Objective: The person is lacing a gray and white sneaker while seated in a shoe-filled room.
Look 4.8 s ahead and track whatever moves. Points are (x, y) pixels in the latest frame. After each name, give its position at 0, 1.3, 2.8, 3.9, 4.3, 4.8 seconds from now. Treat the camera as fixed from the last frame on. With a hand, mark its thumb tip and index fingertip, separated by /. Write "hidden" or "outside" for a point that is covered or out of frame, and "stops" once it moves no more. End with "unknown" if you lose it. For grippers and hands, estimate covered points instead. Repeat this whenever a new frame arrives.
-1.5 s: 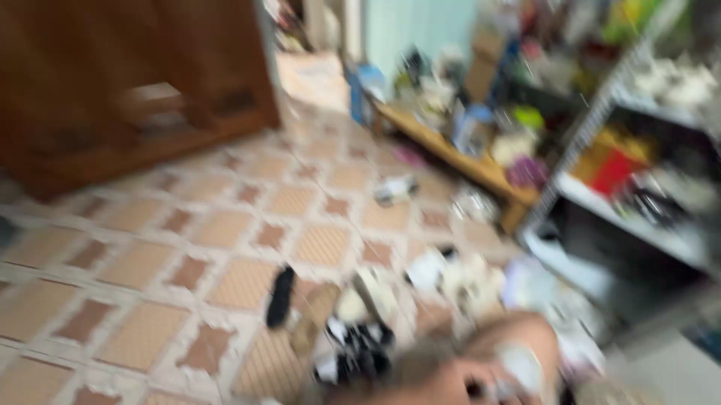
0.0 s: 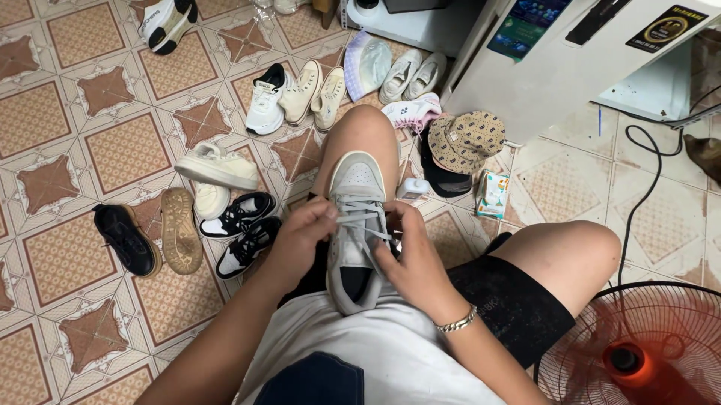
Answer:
light gray shoelace: (360, 216) (340, 223) (380, 194) (391, 197) (391, 200) (316, 194)
left hand: (342, 218)/(338, 225) (217, 287)/(200, 284) (356, 191)/(363, 181) (383, 214)/(380, 209) (367, 220)/(365, 204) (112, 149)/(109, 154)
right hand: (374, 245)/(389, 209) (413, 272)/(412, 265) (449, 224)/(441, 217) (389, 229)/(404, 199) (386, 234)/(408, 200) (392, 232)/(430, 201)

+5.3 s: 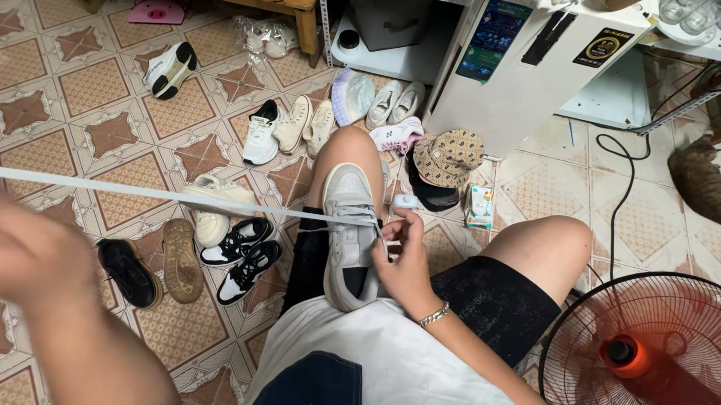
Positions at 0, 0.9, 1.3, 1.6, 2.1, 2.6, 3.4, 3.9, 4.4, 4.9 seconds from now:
gray and white sneaker: (350, 236) (344, 228) (347, 229) (344, 235) (351, 231) (346, 231) (344, 230) (330, 234) (336, 233) (341, 235)
light gray shoelace: (282, 211) (411, 242) (416, 244) (403, 251) (396, 239) (367, 229) (360, 223) (347, 225) stops
right hand: (377, 244)/(400, 211) (615, 263)/(583, 266) (569, 253)/(550, 245) (522, 252)/(510, 240) (463, 244)/(466, 228) (394, 252)/(391, 247) (394, 246)/(396, 236) (367, 233)/(365, 227) (362, 236)/(362, 232) (350, 243)/(345, 233)

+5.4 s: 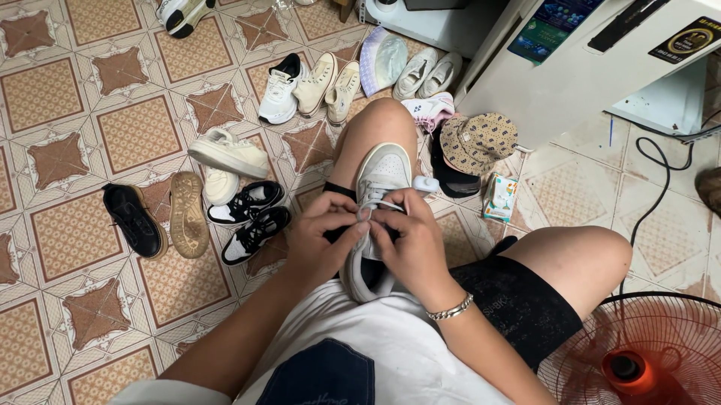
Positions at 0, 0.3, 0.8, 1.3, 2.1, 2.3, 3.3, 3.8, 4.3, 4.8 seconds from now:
gray and white sneaker: (377, 219) (378, 222) (381, 225) (388, 220) (390, 227) (391, 227) (389, 231) (390, 229) (393, 229) (386, 229)
light gray shoelace: (379, 205) (381, 220) (408, 262) (451, 302) (400, 210) (394, 209) (393, 211) (393, 208) (403, 213) (403, 225)
left hand: (365, 225)/(361, 217) (365, 232)/(352, 229) (363, 232)/(350, 231) (369, 268)/(372, 266) (371, 224)/(379, 218) (381, 238)/(383, 237) (393, 230)/(389, 225) (381, 230)/(379, 226) (395, 230)/(392, 225) (404, 250)/(406, 232)
right hand: (372, 228)/(371, 215) (389, 246)/(391, 239) (584, 391)/(576, 396) (581, 380)/(570, 383) (396, 265)/(395, 255) (398, 266)/(396, 257) (392, 264)/(395, 261) (390, 267)/(392, 262) (387, 274)/(388, 264) (389, 260)/(410, 236)

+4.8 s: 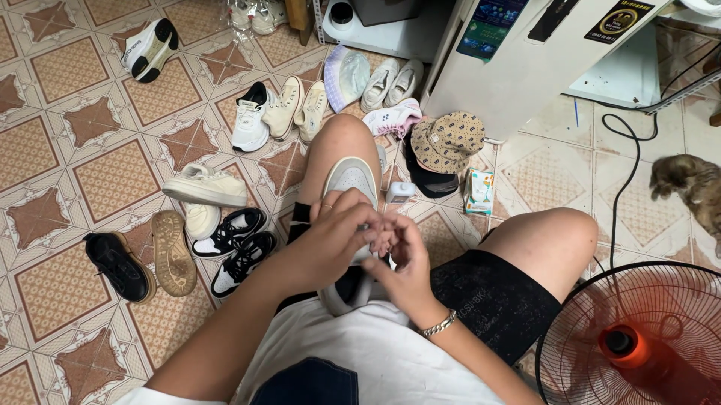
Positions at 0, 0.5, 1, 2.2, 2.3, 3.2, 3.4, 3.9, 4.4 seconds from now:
gray and white sneaker: (350, 233) (347, 235) (353, 234) (350, 230) (350, 230) (349, 227) (344, 218) (353, 241) (351, 237)
light gray shoelace: (366, 226) (394, 236) (412, 244) (381, 221) (382, 221) (355, 218) (345, 212) (376, 263) (353, 221)
left hand: (370, 250)/(369, 233) (346, 247)/(352, 194) (343, 248)/(370, 227) (364, 255)/(365, 250) (367, 253)/(366, 249) (346, 275)/(350, 266) (366, 266)/(373, 252) (387, 229)/(413, 212) (335, 240)/(338, 198)
right hand: (358, 262)/(375, 236) (507, 244)/(500, 249) (592, 273)/(578, 285) (390, 246)/(393, 229) (390, 248)/(394, 231) (371, 264)/(381, 256) (371, 283)/(368, 273) outside (362, 274)/(379, 227)

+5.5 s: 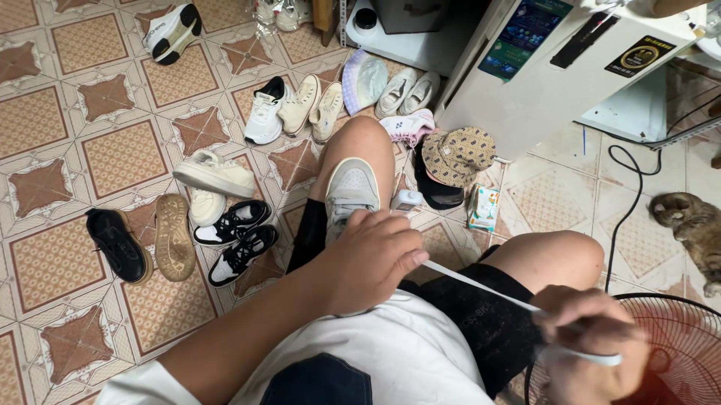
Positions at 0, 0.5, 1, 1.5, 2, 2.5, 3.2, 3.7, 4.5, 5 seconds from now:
gray and white sneaker: (353, 208) (361, 245) (356, 231) (355, 231) (357, 230) (360, 225) (365, 239) (364, 239) stops
light gray shoelace: (456, 276) (406, 235) (394, 222) (389, 213) (381, 208) (372, 220) (390, 232) (398, 258) (372, 223) (374, 227)
left hand: (418, 257)/(410, 250) (394, 198)/(376, 218) (369, 228)/(366, 220) (373, 235)/(370, 235) (366, 238)/(363, 235) (352, 250)/(353, 256) (397, 212)/(420, 191) (388, 222)/(410, 201) (367, 213)/(388, 196) (374, 232)/(374, 221)
right hand: (608, 334)/(538, 322) (468, 306)/(457, 293) (396, 231)/(403, 223) (395, 233)/(402, 224) (366, 250)/(396, 212) (375, 264)/(372, 251) (403, 361)/(403, 363) unknown

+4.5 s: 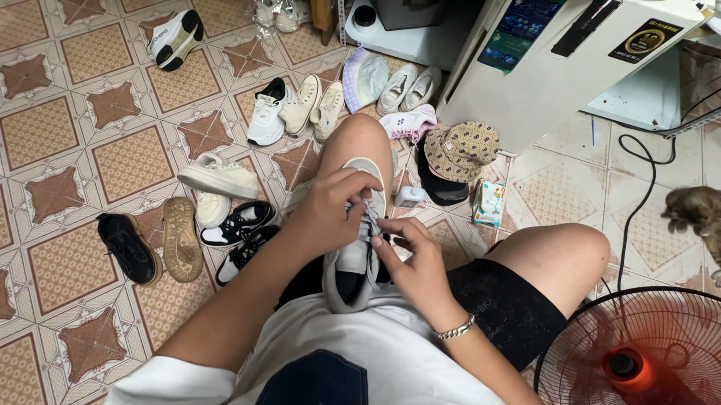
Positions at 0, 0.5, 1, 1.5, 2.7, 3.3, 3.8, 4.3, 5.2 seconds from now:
light gray shoelace: (367, 223) (369, 227) (373, 233) (377, 239) (387, 249) (407, 247) (364, 218) (366, 218) (356, 216)
left hand: (362, 212)/(382, 195) (370, 231)/(369, 220) (358, 253)/(387, 235) (377, 236)/(383, 233) (360, 269)/(399, 211) (352, 262)/(360, 251) (358, 259)/(360, 251) (355, 264)/(359, 254) (354, 274)/(353, 271)
right hand: (376, 243)/(380, 222) (380, 244)/(387, 250) (375, 286)/(383, 284) (369, 288)/(386, 293) (451, 361)/(447, 357) (618, 269)/(614, 256) (382, 241)/(381, 231) (378, 234)/(384, 232) (366, 234)/(367, 221)

